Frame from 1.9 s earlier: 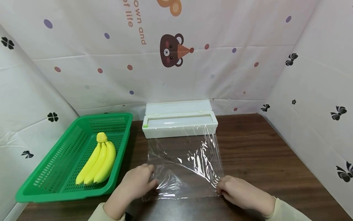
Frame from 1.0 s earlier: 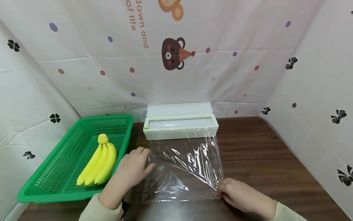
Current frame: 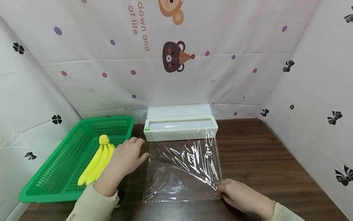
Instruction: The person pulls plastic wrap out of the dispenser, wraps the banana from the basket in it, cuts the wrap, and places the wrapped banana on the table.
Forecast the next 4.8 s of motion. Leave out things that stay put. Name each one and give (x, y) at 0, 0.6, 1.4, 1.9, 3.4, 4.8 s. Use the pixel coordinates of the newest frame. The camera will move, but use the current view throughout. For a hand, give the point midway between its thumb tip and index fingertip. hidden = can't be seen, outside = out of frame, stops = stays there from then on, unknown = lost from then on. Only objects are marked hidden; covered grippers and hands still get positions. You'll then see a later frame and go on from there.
bunch of yellow bananas: (98, 162) (98, 162) (98, 162) (98, 162) (98, 162) (110, 159)
left hand: (144, 149) (140, 144) (132, 138) (128, 135) (112, 134) (104, 138)

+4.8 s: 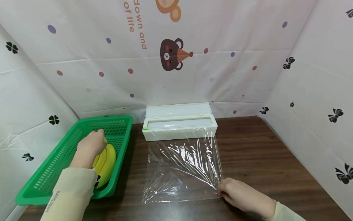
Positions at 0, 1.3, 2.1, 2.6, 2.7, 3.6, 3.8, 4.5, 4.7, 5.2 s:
bunch of yellow bananas: (104, 164) (103, 164) (105, 156) (104, 155) (104, 154) (106, 147) (107, 145) (110, 140) (111, 140) (115, 139)
left hand: (101, 138) (102, 142) (100, 135) (101, 132) (101, 131) (102, 123) (103, 121) (104, 116) (104, 115) (110, 113)

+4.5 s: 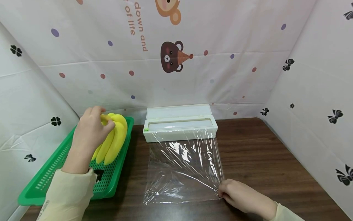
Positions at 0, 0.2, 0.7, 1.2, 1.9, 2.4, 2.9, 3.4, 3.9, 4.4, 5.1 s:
bunch of yellow bananas: (111, 141) (112, 140) (117, 139) (122, 138) (131, 140) (140, 142) (150, 143) (156, 144) (164, 146) (170, 150) (181, 157)
left hand: (105, 117) (105, 117) (111, 114) (117, 113) (129, 117) (138, 119) (150, 121) (158, 124) (166, 127) (175, 131) (189, 142)

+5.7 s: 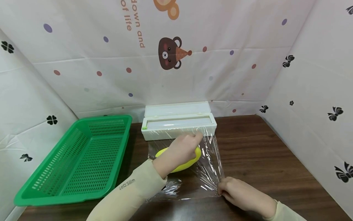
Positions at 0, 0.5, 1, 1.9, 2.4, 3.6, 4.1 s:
left hand: (197, 148) (204, 149) (209, 151) (206, 144) (206, 143) (207, 145) (201, 147)

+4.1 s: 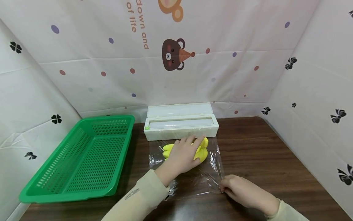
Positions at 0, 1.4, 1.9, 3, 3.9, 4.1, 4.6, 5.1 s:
left hand: (204, 148) (186, 152) (181, 153) (166, 156) (163, 170) (162, 173) (158, 192) (154, 204)

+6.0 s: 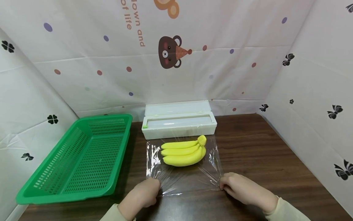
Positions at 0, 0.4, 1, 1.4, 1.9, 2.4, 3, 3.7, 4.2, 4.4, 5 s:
clear plastic wrap sheet: (183, 169) (183, 168) (184, 167) (184, 166) (184, 163) (184, 159) (184, 155) (184, 153) stops
left hand: (152, 201) (151, 199) (152, 196) (151, 191) (152, 188) (153, 180) (153, 168) (153, 159) (153, 157) (154, 156) (158, 156)
right hand: (224, 192) (225, 191) (225, 190) (226, 188) (226, 180) (225, 173) (222, 162) (218, 152) (215, 148) (213, 148) (206, 146)

